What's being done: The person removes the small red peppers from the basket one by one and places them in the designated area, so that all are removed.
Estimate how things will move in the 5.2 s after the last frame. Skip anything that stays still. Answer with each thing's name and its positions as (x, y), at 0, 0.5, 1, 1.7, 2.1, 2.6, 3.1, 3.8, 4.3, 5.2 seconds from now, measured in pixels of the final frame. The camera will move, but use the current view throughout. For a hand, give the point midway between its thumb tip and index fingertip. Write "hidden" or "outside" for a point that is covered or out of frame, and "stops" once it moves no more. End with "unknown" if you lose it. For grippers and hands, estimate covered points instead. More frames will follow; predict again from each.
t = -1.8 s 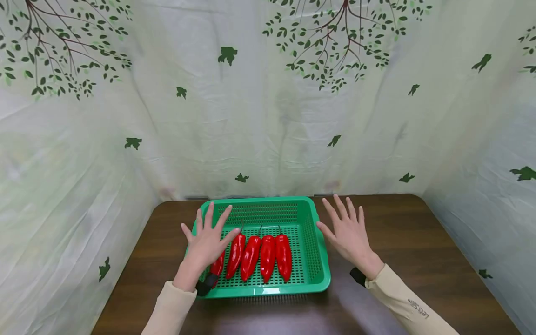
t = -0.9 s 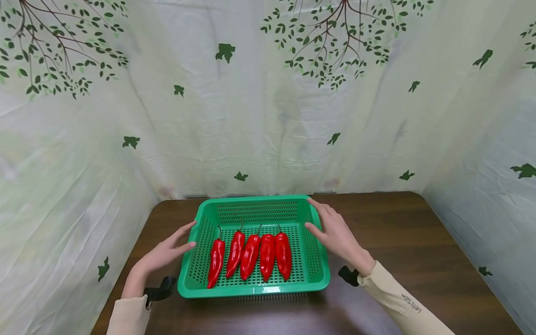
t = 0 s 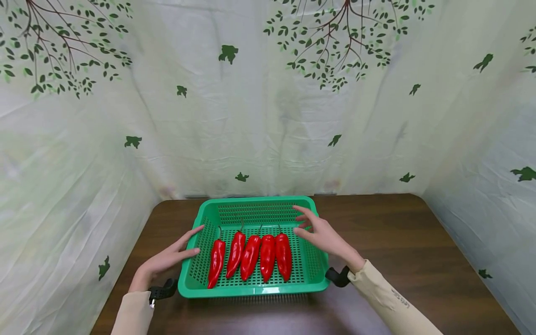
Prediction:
red pepper: (284, 257) (284, 257) (284, 257) (284, 257) (284, 257) (286, 257) (285, 257) (281, 248) (282, 242) (290, 235)
right hand: (285, 218) (279, 220) (275, 223) (273, 228) (271, 233) (269, 241) (269, 244) (267, 232) (269, 227) (277, 218)

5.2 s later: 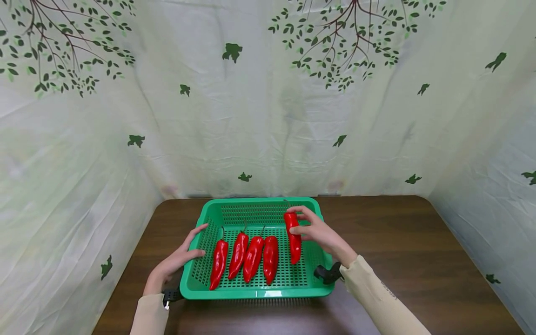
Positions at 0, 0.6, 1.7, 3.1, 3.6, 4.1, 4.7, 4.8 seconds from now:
red pepper: (294, 237) (305, 234) (326, 230) (340, 233) (341, 238) stops
right hand: (281, 220) (293, 216) (316, 213) (331, 218) (332, 222) stops

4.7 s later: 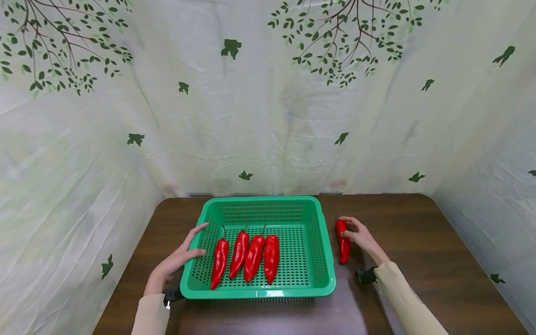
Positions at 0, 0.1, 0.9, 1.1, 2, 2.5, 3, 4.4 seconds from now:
right hand: (334, 225) (334, 224) (331, 225) (330, 225) (333, 226) (332, 226) (336, 222) (319, 212)

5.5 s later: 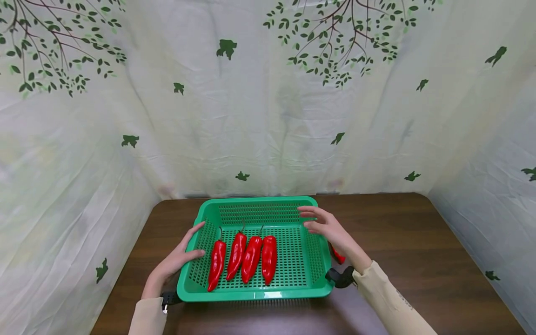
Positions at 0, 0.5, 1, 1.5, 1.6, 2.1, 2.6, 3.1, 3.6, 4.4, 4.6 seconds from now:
right hand: (293, 216) (283, 219) (275, 222) (268, 227) (267, 227) (264, 231) (260, 236) (257, 245) (256, 247) (254, 250) (254, 251)

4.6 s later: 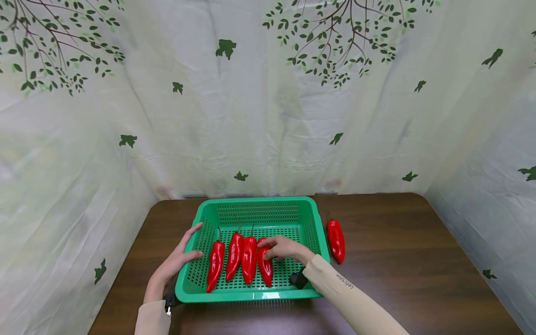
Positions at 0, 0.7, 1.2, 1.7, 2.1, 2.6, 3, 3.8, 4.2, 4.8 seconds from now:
red pepper: (265, 261) (262, 243) (262, 237) (265, 236) (268, 234) (276, 233) (283, 231) (298, 231) (307, 231) (318, 230)
right hand: (252, 251) (251, 234) (251, 227) (255, 225) (259, 223) (267, 222) (275, 219) (290, 218) (299, 218) (311, 218)

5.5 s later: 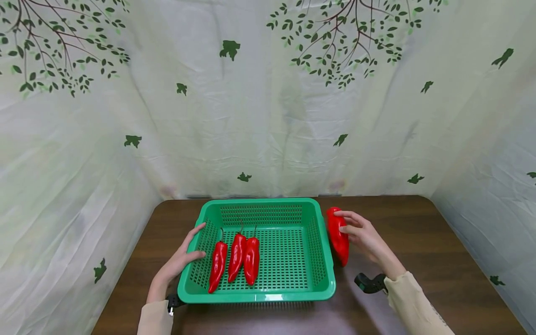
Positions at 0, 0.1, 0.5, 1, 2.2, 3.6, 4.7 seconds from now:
red pepper: (338, 232) (340, 232) (346, 232) (353, 233) (357, 241) (354, 242) (354, 245)
right hand: (331, 220) (333, 220) (338, 219) (345, 220) (349, 228) (351, 228) (338, 218)

